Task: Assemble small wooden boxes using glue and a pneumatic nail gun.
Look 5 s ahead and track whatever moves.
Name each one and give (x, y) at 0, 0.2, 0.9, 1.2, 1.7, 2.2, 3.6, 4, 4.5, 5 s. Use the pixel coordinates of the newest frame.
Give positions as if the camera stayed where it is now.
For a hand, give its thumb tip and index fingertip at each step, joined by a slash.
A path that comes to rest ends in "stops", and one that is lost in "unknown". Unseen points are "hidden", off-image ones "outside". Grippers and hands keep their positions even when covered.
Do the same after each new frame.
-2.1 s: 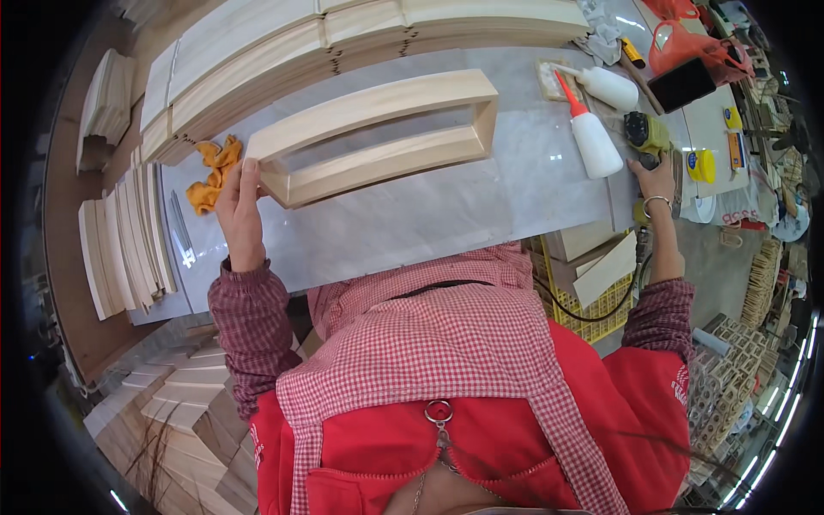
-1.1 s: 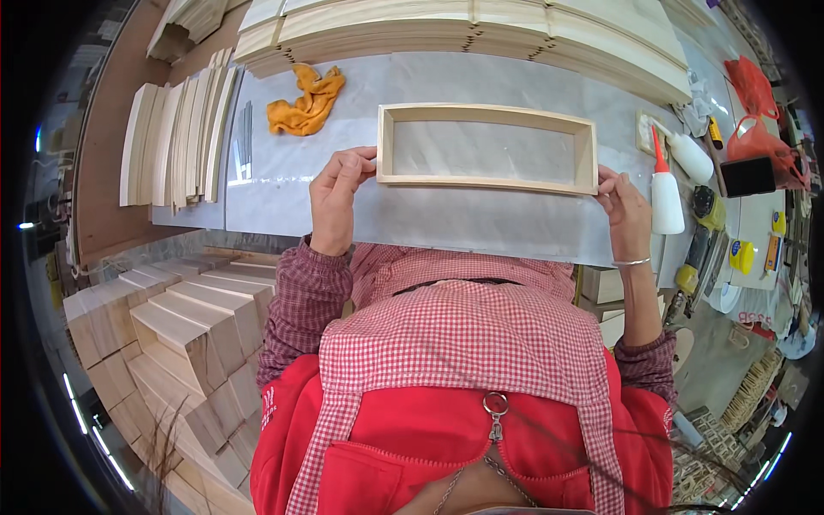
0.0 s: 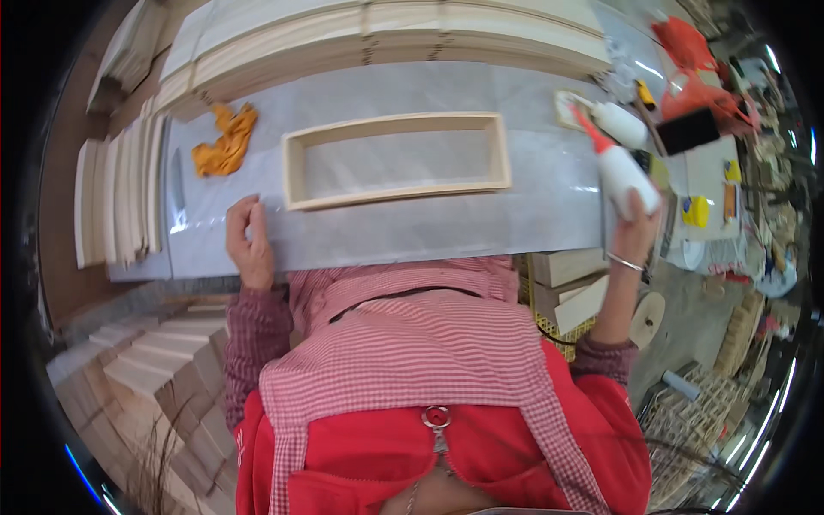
white glue bottle with red nozzle: (623, 176) (610, 150) (438, 144) (437, 140) (429, 100) (445, 85) (606, 149) (610, 188) (561, 183) (408, 160)
left hand: (258, 210)/(260, 206) (264, 203)/(264, 199) (272, 205)/(269, 201) (272, 206)/(269, 201) (275, 209)/(272, 204) (275, 210)/(273, 203) (264, 206)/(266, 204) (263, 205)/(264, 201) (266, 205)/(266, 200) (270, 205)/(267, 201)
right hand: (633, 192)/(648, 178) (622, 163)/(625, 134) (418, 127)/(425, 107) (414, 125)/(426, 103) (403, 85)/(422, 62) (429, 66)/(447, 48) (626, 145)/(632, 132) (628, 187)/(637, 168) (586, 184)/(590, 153) (410, 154)/(427, 114)

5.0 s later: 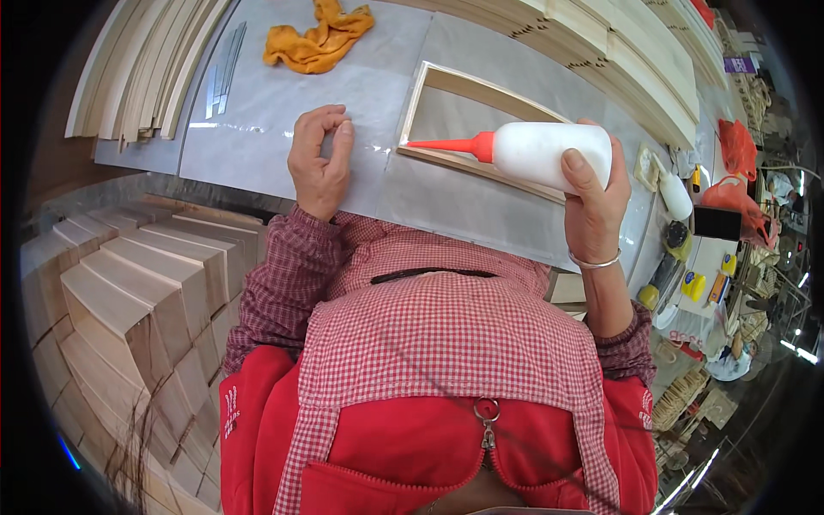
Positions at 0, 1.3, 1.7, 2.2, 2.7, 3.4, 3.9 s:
white glue bottle with red nozzle: (541, 153) (656, 266) (659, 241) (643, 234) stops
thin rectangular wooden panel: (576, 326) (576, 326) (576, 326) (576, 326) (572, 325) (573, 233) (576, 150)
left hand: (348, 129)/(345, 122) (335, 122)/(336, 117) (331, 121)/(330, 115) (304, 103)/(301, 91) (303, 103)/(302, 88) (544, 286)/(598, 229) (543, 196)/(582, 142)
right hand: (569, 155)/(578, 122) (667, 274)/(677, 262) (665, 247)/(663, 254) (609, 337)/(609, 351) (552, 320)/(553, 335) (565, 287)/(593, 247) (598, 238)/(606, 221)

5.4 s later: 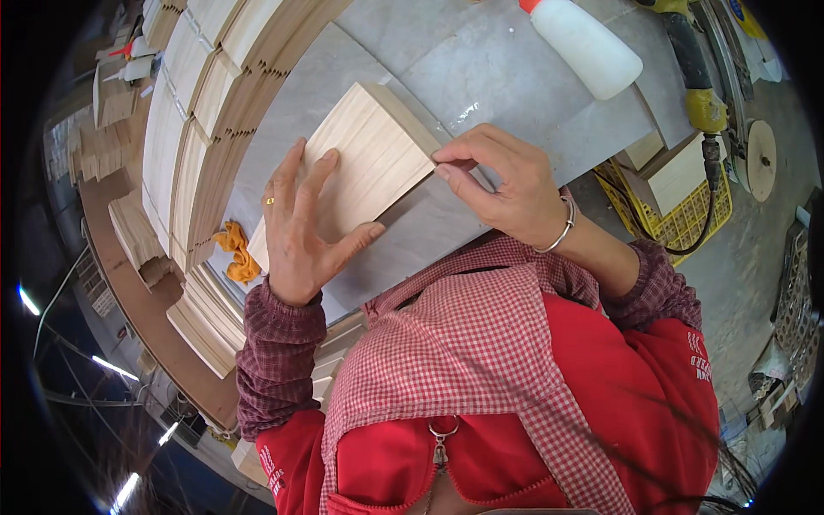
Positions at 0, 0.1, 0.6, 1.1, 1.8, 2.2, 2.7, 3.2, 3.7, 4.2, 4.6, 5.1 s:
thin rectangular wooden panel: (344, 174) (344, 173) (342, 177) (338, 179) (339, 175) (339, 184) (329, 203) (329, 209) (314, 217) stops
yellow pneumatic nail gun: (682, 32) (682, 32) (682, 32) (682, 32) (682, 32) outside (667, 107) (516, 168) outside outside (414, 7) (429, 18)
left hand: (378, 229)/(340, 156) (379, 227)/(338, 156) (376, 228)/(338, 158) (376, 230)/(339, 158) (399, 203)/(345, 132) (404, 188)/(355, 123) (410, 168)/(358, 109) (411, 161)/(358, 106) (414, 173)/(360, 115) stops
right hand: (454, 169)/(444, 156) (453, 168)/(444, 157) (448, 169)/(437, 155) (408, 144)/(397, 117) (520, 88)/(507, 50) (673, 55)/(690, 22) (669, 204)/(677, 156) (539, 279)/(538, 217) (461, 112)/(471, 65) (464, 100)/(481, 68) (473, 104)/(481, 70) (492, 110)/(492, 77)

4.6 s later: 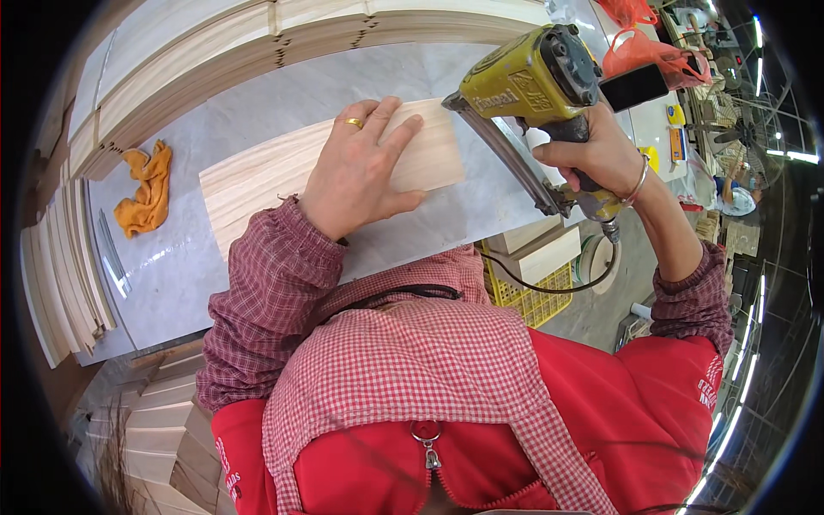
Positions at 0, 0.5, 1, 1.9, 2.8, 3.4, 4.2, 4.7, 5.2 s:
thin rectangular wooden panel: (335, 170) (335, 169) (335, 169) (334, 169) (318, 168) (317, 173) (311, 174) (299, 182) (296, 190)
yellow pneumatic nail gun: (538, 98) (538, 106) (539, 130) (554, 177) (550, 179) (467, 200) (463, 172) (411, 94) (421, 94)
right hand: (543, 155)/(541, 143) (549, 162)/(544, 149) (554, 190)/(548, 171) (557, 242)/(553, 219) (546, 239)/(539, 211) (474, 281)/(470, 254) (464, 259)/(460, 231) (424, 173)/(415, 151) (444, 179)/(423, 146)

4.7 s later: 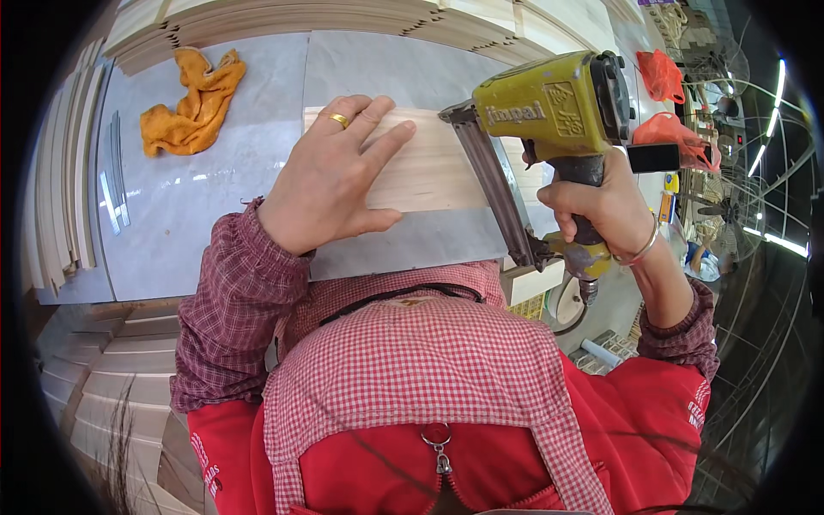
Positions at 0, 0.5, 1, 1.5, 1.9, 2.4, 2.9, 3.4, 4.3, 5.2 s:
rectangular wooden box frame: (415, 161) (415, 161) (415, 161) (415, 161) (415, 161) (415, 161) (415, 161) (415, 161) (415, 161) (444, 196)
thin rectangular wooden panel: (415, 157) (410, 164) (436, 227) (436, 227) (436, 227) (436, 227) (436, 227) (436, 227) (436, 227) (472, 220)
yellow pneumatic nail gun: (551, 126) (542, 144) (497, 247) (457, 273) (442, 274) (444, 279) (473, 284) (426, 331) (649, 259) (607, 227)
left hand: (387, 202)/(406, 129) (392, 204)/(409, 136) (433, 258)/(445, 238) (444, 266)/(455, 247) (446, 264)/(456, 247) (442, 265)/(452, 250) (440, 288)/(447, 271) (438, 287)/(442, 274) (334, 208)/(337, 180) (412, 241)/(459, 183)
right hand: (552, 194)/(538, 171) (561, 203)/(543, 169) (551, 223)/(544, 189) (547, 246)/(543, 210) (545, 254)/(541, 217) (546, 265)/(532, 220) (551, 282)/(539, 246) (533, 287)/(513, 258) (626, 265)/(626, 267) (586, 241)/(606, 235)

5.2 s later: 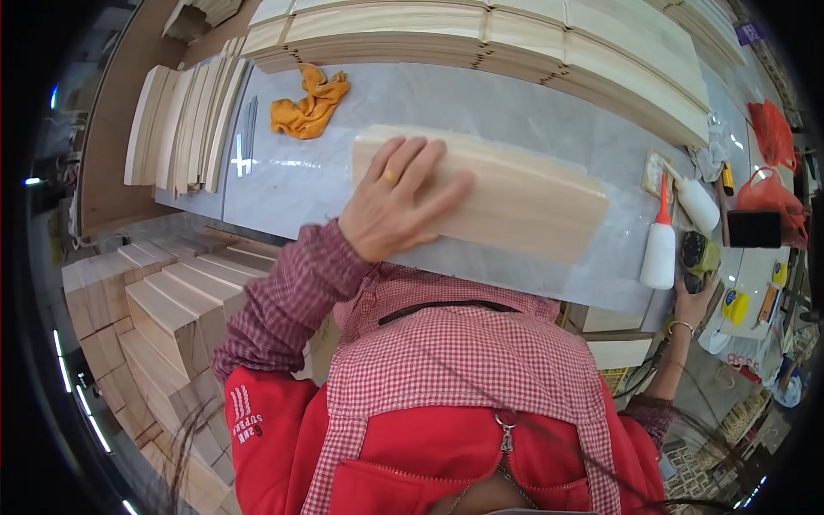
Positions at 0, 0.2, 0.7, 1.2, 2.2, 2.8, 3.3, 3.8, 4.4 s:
rectangular wooden box frame: (479, 187) (452, 188) (294, 133) (139, 269) (145, 329) hidden hidden hidden hidden
thin rectangular wooden panel: (479, 202) (453, 215) (292, 148) (140, 296) (146, 336) hidden hidden hidden hidden
long grooved wooden strip: hidden hidden (464, 22) (464, 22) (464, 22) (464, 22) (482, 1) (471, 41) (490, 173)
left hand: (438, 222)/(465, 165) (425, 227)/(436, 183) (261, 191)/(312, 146) (248, 327)/(230, 329) (188, 339)/(168, 347) (305, 86)/(278, 45) (405, 2)/outside (330, 42)/(326, 35) (267, 137)/(279, 131)
right hand: (682, 280)/(707, 275) (693, 270)/(717, 261) (392, 236)/(382, 140) (230, 277)/(190, 219) (381, 195)/(368, 168) (595, 134)/(581, 117) (647, 88)/(633, 77) (656, 71)/(644, 73) (652, 228)/(643, 221)

